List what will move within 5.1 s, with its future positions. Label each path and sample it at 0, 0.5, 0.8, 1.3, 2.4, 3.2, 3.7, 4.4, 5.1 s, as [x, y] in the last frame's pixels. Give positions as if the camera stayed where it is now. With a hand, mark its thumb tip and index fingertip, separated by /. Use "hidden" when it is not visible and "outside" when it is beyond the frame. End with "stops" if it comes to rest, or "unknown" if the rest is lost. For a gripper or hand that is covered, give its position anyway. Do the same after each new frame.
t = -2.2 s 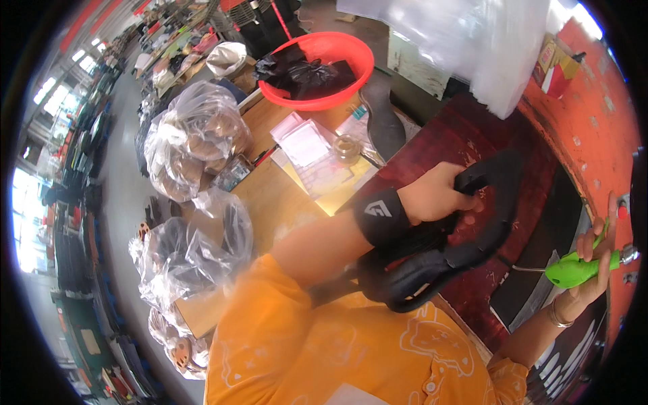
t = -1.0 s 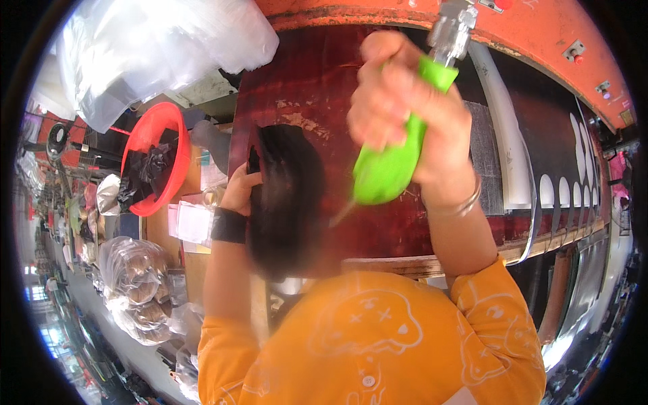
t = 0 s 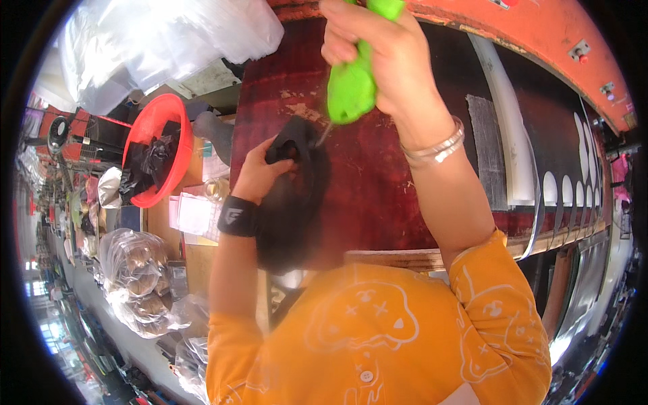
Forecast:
stack of black shoe soles: [294, 192] [286, 192] [274, 184] [264, 137] [178, 193] [287, 197] [315, 186] [307, 192] [287, 195]
green air blow gun: [356, 71] [351, 152] [414, 132] [349, 127] [406, 34] [336, 50] stops
left hand: [286, 160]/[286, 142] [281, 159]/[284, 149] [261, 158]/[265, 142] [246, 134]/[240, 119] [228, 227]/[228, 142] [238, 313]/[258, 207] [285, 211]/[272, 194] [270, 218]/[253, 202] [261, 205]/[249, 196]
right hand: [333, 23]/[333, 9] [315, 134]/[318, 108] [390, 92]/[386, 62] [270, 125]/[266, 94] [309, 20]/outside [340, 172]/[324, 143] [364, 177]/[340, 147] [360, 179]/[341, 154] [323, 192]/[293, 153]

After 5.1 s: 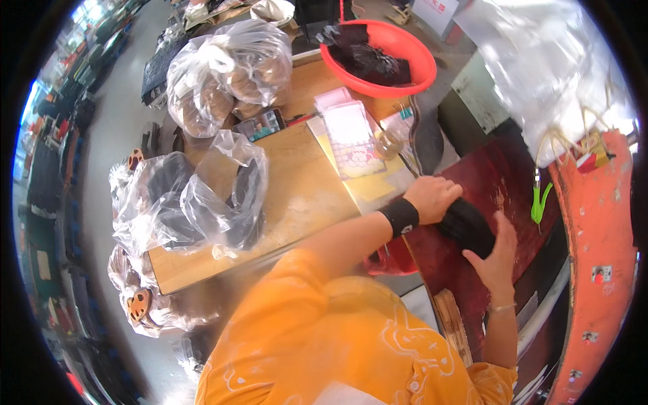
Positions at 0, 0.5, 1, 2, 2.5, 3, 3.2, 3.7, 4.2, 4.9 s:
stack of black shoe soles: [466, 226] [378, 144] [182, 191] [228, 207] [245, 194] [245, 192] [244, 191] [231, 175] [206, 177] [214, 173]
clear plastic bag: [227, 192] [218, 190] [226, 185] [238, 221] [249, 208] [247, 208] [246, 205] [234, 195] [210, 187] [213, 181]
left hand: [442, 206]/[452, 195] [255, 174]/[225, 156] [270, 217]/[263, 210] [246, 215]/[231, 212] [243, 220]/[233, 217] [235, 222]/[233, 217] [235, 219]/[234, 214] [233, 219]/[222, 220] [199, 267]/[187, 266] [208, 172]/[210, 168]
right hand: [475, 248]/[500, 219] [386, 147]/[386, 126] [210, 186]/[200, 179] [249, 209]/[238, 206] [273, 177]/[243, 174] [269, 171]/[245, 173] [265, 169]/[246, 170] [264, 145]/[268, 143] [231, 110]/[227, 108] [202, 171]/[183, 150]

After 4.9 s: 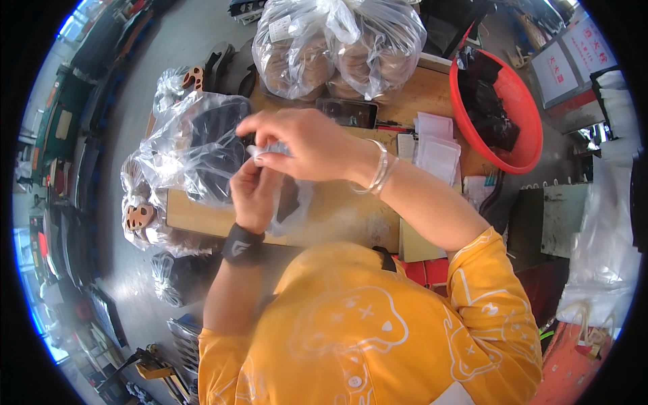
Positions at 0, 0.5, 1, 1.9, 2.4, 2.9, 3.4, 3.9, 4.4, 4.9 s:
stack of black shoe soles: [287, 197] [277, 182] [292, 161] [274, 152] [267, 168] stops
green air blow gun: [547, 336] [547, 336] [547, 336] [547, 336] [547, 336] [547, 336] [547, 336] [547, 336] [520, 326] hidden
clear plastic bag: [278, 192] [274, 171] [289, 160] [271, 151] [265, 162] stops
left hand: [274, 163]/[277, 156] [260, 222]/[232, 174] [241, 159]/[253, 161] [230, 156]/[243, 158] [264, 228]/[275, 226] [352, 376]/[355, 374] outside [514, 324]/[533, 314] [513, 311]/[523, 308] unknown
right hand: [268, 169]/[254, 130] [264, 160]/[264, 158] [287, 190]/[299, 159] [285, 165]/[299, 155] [348, 230]/[351, 223] [344, 356]/[349, 352] outside outside outside outside

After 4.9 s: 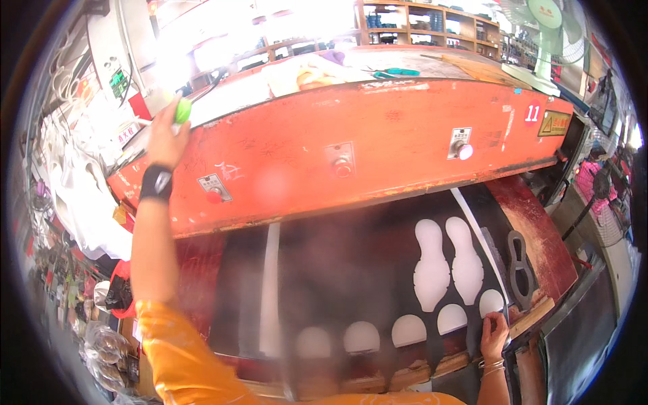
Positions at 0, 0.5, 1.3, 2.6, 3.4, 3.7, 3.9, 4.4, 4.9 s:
green air blow gun: [181, 111] [201, 111] stops
sole-shaped metal cutting die: [520, 267] [520, 267] [516, 252] [350, 268] [299, 278] [295, 275] [296, 271] [292, 232] [292, 232]
black rubber sheet with cutouts: [375, 273] [388, 272] [369, 274] [369, 274] [369, 274] [369, 274] [369, 274] [360, 261] [362, 232]
dark red sliding press table: [349, 283] [349, 283] [349, 283] [349, 283] [349, 283] [349, 283] [349, 283] [339, 291] [335, 267]
left hand: [188, 130]/[179, 106] [263, 352]/[246, 331] [304, 338]/[292, 321] [320, 326]/[309, 312] [301, 345]/[289, 327] [301, 345]/[289, 327] [300, 342]/[289, 323] [296, 341]/[288, 322] [291, 285]/[287, 272]
right hand: [489, 320]/[489, 320] [499, 298]/[507, 283] [515, 273]/[524, 253] [354, 287]/[342, 261] [301, 311]/[295, 285] [294, 308]/[287, 283] [293, 307]/[288, 282] [402, 215]/[416, 194] [463, 135]/[485, 136]

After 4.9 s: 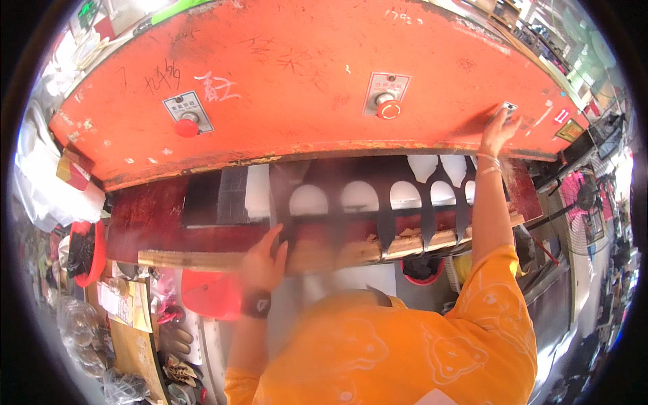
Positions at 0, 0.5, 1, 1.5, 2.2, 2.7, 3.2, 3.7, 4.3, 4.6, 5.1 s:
sole-shaped metal cutting die: [292, 170] [292, 170] [292, 170] [296, 199] [344, 204] [340, 166] [340, 166] [340, 166] [354, 195] [395, 198] [387, 176]
black rubber sheet with cutouts: [370, 182] [370, 179] [372, 182] [373, 226] [363, 238] [372, 199] [377, 175] [378, 177] [369, 234] [369, 234] [368, 209]
dark red sliding press table: [319, 213] [323, 205] [324, 214] [323, 246] [314, 254] [328, 226] [331, 204] [337, 211] [346, 248] [346, 248] [341, 229]
left hand: [284, 245]/[278, 228] [280, 218]/[274, 200] [287, 242]/[276, 218] [302, 328]/[282, 297] [305, 338]/[286, 308] [290, 271]/[278, 248] [280, 218]/[271, 200] [280, 226]/[272, 209] [291, 329]/[284, 313] [292, 337]/[287, 320] [284, 292]/[279, 274]
right hand: [502, 108]/[519, 116] [405, 235]/[409, 213] [403, 239]/[410, 231] [291, 250]/[287, 204] [339, 249]/[341, 208] [499, 105]/[522, 108] [403, 231]/[402, 222] [399, 250]/[398, 232] [348, 246]/[349, 203] [386, 246]/[388, 210] [485, 135]/[512, 129]

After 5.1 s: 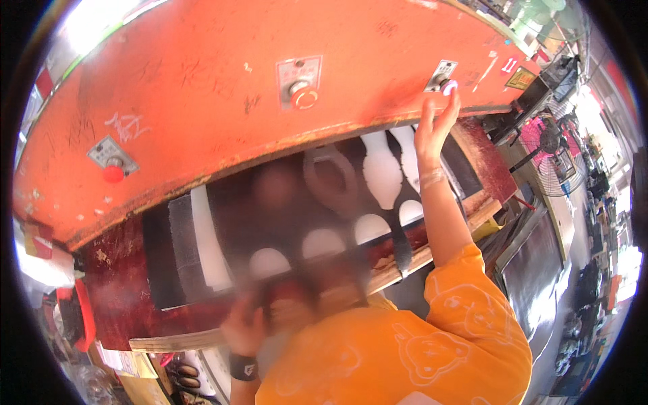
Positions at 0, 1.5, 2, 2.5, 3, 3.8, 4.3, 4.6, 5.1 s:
sole-shaped metal cutting die: [327, 167] [327, 167] [418, 208] [445, 208] [351, 229] [291, 246] [287, 232] [278, 197] hidden
black rubber sheet with cutouts: [314, 208] [320, 204] [323, 232] [342, 277] [341, 297] [333, 295] [322, 281] [320, 250] [306, 210]
dark red sliding press table: [294, 233] [297, 229] [305, 250] [305, 250] [305, 250] [305, 250] [305, 250] [296, 244] [277, 220]
left hand: [256, 309]/[245, 293] [251, 305]/[237, 293] [364, 296]/[383, 275] [412, 359]/[426, 339] [414, 367]/[425, 353] [269, 320]/[251, 297] [262, 307]/[245, 285] [239, 330]/[217, 314] [232, 266]/[222, 251]
right hand: [425, 100]/[455, 88] [339, 200]/[347, 159] [448, 237]/[427, 193] [477, 245]/[452, 199] [394, 265]/[368, 243] [335, 266]/[297, 252] [328, 245]/[292, 219] [412, 141]/[421, 116] [424, 66]/[450, 56]

